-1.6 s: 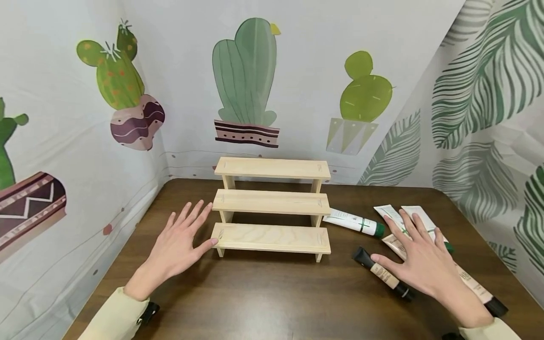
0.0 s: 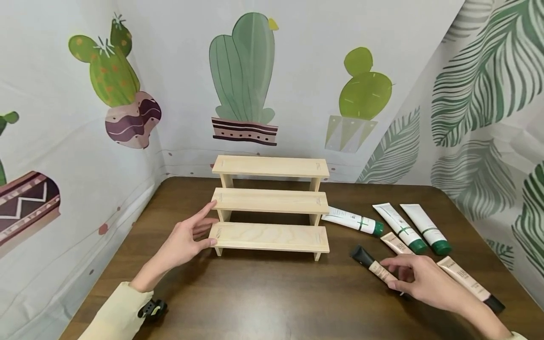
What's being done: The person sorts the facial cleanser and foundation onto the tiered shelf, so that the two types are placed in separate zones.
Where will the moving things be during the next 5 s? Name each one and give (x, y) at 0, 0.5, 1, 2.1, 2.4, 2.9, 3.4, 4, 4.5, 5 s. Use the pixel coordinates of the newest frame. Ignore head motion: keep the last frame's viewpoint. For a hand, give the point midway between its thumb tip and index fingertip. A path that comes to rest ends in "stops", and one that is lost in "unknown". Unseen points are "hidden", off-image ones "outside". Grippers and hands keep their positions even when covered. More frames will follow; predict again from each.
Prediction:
black and beige foundation tube: (380, 271) (380, 270) (382, 269) (381, 270) (381, 270) (380, 270) (378, 256) (363, 225) (338, 200) (311, 178)
right hand: (383, 275) (385, 272) (385, 270) (386, 274) (386, 276) (386, 277) (383, 265) (367, 233) (342, 209) (314, 186)

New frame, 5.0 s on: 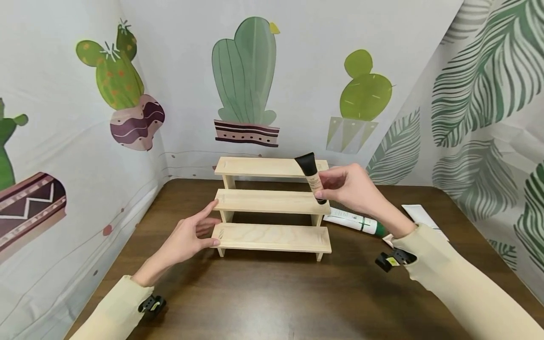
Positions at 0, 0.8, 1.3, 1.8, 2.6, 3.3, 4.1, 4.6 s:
black and beige foundation tube: (313, 178) (270, 149) (248, 142) (238, 143) stops
right hand: (316, 187) (270, 157) (247, 149) (237, 150) (234, 149) (235, 150) (260, 159) (295, 177)

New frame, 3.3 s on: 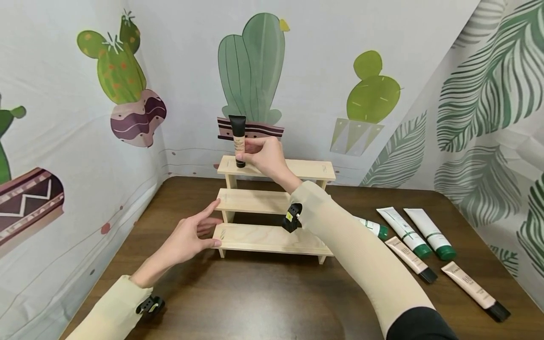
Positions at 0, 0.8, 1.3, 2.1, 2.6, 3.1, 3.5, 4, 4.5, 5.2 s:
beige BB cream tube with black cap: (411, 260) (411, 260) (411, 260) (411, 260) (411, 260) (411, 260) (411, 260) (411, 260) (426, 261) (422, 266)
right hand: (239, 149) (265, 159) (301, 178) (329, 214) (343, 232) (365, 237) (389, 243) (411, 253) (416, 261) (414, 264)

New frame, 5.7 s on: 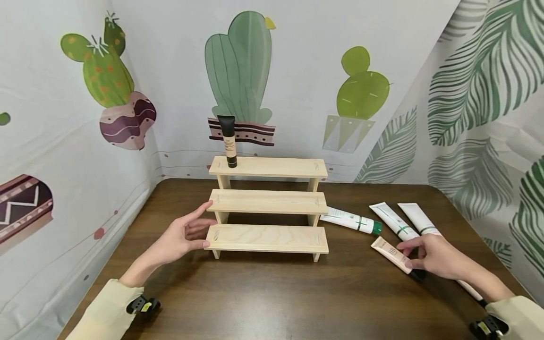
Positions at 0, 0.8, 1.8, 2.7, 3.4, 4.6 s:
beige BB cream tube with black cap: (397, 258) (384, 258) (381, 259) (375, 252) (361, 238) (327, 197)
right hand: (403, 259) (389, 258) (387, 260) (377, 253) (365, 241) (331, 199)

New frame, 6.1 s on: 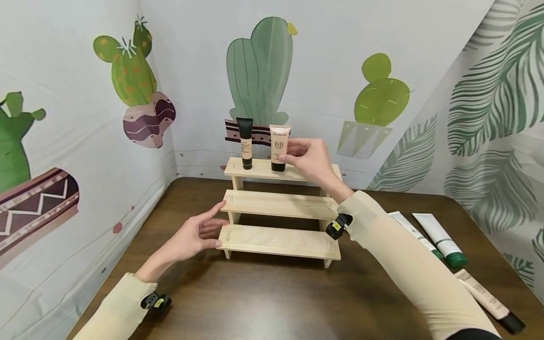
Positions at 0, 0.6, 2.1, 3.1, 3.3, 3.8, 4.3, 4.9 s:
right hand: (281, 151) (278, 151) (280, 151) (289, 158) (295, 163) (322, 179) (355, 196) (377, 213)

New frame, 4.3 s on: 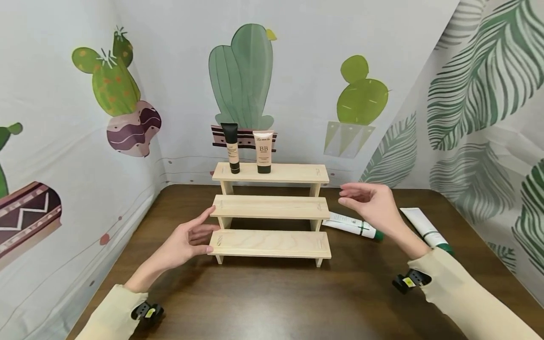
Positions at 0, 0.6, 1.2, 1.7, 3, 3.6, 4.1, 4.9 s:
white cleanser tube with green cap: (353, 226) (353, 226) (353, 226) (353, 226) (355, 227) (360, 233) stops
right hand: (342, 195) (365, 210) (368, 220) (367, 221) (364, 227) (369, 235) (368, 234) (365, 237)

